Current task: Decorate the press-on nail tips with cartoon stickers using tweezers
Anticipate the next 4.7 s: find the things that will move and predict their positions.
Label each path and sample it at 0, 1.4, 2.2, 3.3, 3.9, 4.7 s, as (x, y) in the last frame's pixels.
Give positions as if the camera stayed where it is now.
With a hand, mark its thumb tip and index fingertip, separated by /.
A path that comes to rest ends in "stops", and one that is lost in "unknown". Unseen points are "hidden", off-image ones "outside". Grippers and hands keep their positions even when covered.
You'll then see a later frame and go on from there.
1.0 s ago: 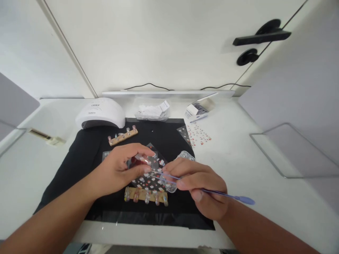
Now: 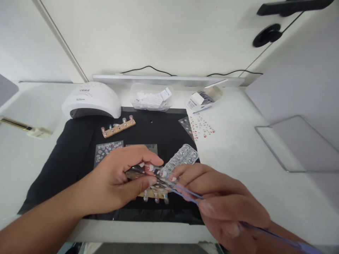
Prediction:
purple tweezers: (233, 220) (221, 195) (219, 190) (218, 188) (214, 180) (224, 203)
clear Hello Kitty sticker sheet: (151, 176) (153, 183) (155, 189) (154, 190) (149, 178) (138, 150)
left hand: (152, 174)/(162, 167) (149, 177)/(163, 179) (149, 180)/(166, 181) (149, 182)/(165, 184) (151, 178)/(163, 171) (129, 139)/(130, 117)
right hand: (230, 230)/(203, 214) (215, 201)/(193, 192) (216, 200)/(193, 191) (219, 199)/(196, 189) (215, 180)/(200, 183) (214, 199)/(201, 203)

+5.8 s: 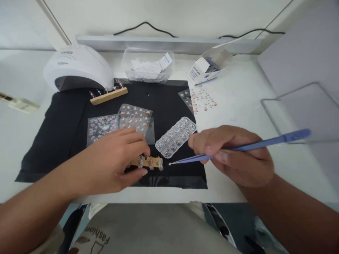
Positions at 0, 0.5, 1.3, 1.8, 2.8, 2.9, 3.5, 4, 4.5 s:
purple tweezers: (234, 150) (206, 150) (192, 146) stops
wooden stand with nail tips: (142, 162) (144, 162) (154, 162) stops
left hand: (144, 165)/(146, 162) (148, 168)/(150, 156) (151, 162)/(149, 162) (153, 163)/(150, 161) stops
right hand: (215, 153)/(206, 156) (189, 154)/(181, 158) (179, 152)/(178, 154) (179, 154)/(179, 156) (181, 154)/(179, 156) (180, 153)/(179, 156) (179, 154)/(178, 155) stops

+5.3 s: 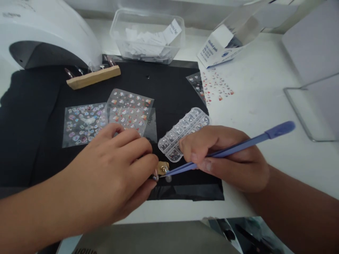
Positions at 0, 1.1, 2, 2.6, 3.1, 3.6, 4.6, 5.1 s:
purple tweezers: (224, 152) hidden hidden (261, 96) (256, 97) (276, 92) (178, 107) hidden
clear Hello Kitty sticker sheet: (129, 112) (134, 113) (129, 111) (129, 111) (129, 111) (133, 113) (134, 113) (127, 83)
wooden stand with nail tips: (160, 169) hidden (138, 171) (139, 169) (141, 166) stops
left hand: (156, 171)/(152, 171) (132, 124)/(128, 98) (125, 159)/(131, 170) (124, 154)/(120, 168) (124, 156)/(121, 170) (126, 116)/(128, 97) (132, 129)/(140, 109) (107, 110)/(109, 64)

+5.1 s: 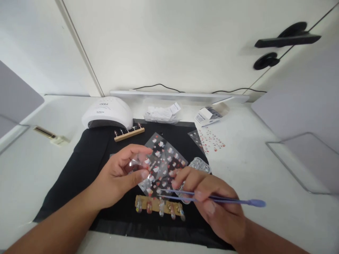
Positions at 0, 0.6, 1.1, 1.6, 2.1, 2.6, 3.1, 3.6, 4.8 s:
purple tweezers: (208, 198) (218, 200) (216, 197) (214, 198) (221, 204) (222, 200) (218, 199) (221, 201) (232, 200)
clear Hello Kitty sticker sheet: (160, 164) (165, 188) (167, 184) (169, 181) (172, 178) (175, 182) (172, 179) (173, 177) (174, 174)
left hand: (148, 171)/(151, 152) (152, 195)/(155, 169) (157, 198)/(160, 167) (155, 187)/(159, 169) (157, 186)/(161, 172) (161, 196)/(161, 166) (159, 190)/(163, 172) (157, 188)/(158, 173) (158, 192)/(163, 172)
right hand: (208, 203)/(198, 201) (217, 202)/(207, 201) (215, 197)/(204, 193) (211, 200)/(200, 196) (211, 207)/(201, 202) (218, 202)/(207, 196) (217, 204)/(206, 197) (219, 211)/(206, 200) (230, 208)/(216, 199)

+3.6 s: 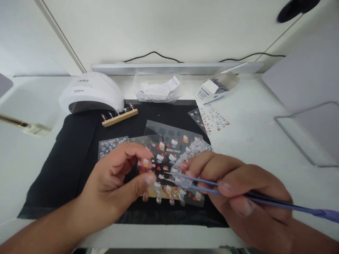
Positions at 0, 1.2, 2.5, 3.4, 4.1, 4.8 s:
purple tweezers: (248, 195) (266, 194) (246, 205) (243, 204) (244, 202) (271, 202)
clear Hello Kitty sticker sheet: (173, 162) (176, 159) (169, 161) (167, 166) (168, 165) (147, 143)
left hand: (153, 176)/(153, 159) (155, 179)/(160, 157) (158, 182)/(168, 172) (160, 184)/(168, 179) (160, 183)/(168, 174) (144, 150)/(143, 139)
right hand: (242, 207)/(223, 195) (261, 203)/(241, 193) (236, 212)/(215, 210) (237, 213)/(216, 204) (233, 208)/(212, 204) (255, 202)/(239, 206)

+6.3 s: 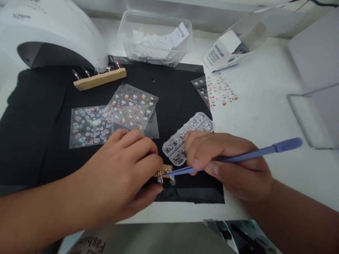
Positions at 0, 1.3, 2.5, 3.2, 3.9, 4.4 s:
purple tweezers: (230, 159) (225, 154) (227, 155) (227, 154) (226, 155) (232, 159)
right hand: (205, 166)/(194, 172) (205, 157)/(192, 165) (203, 163)/(194, 168) (205, 165)/(194, 166) (203, 162)/(193, 167) (207, 167)/(194, 174)

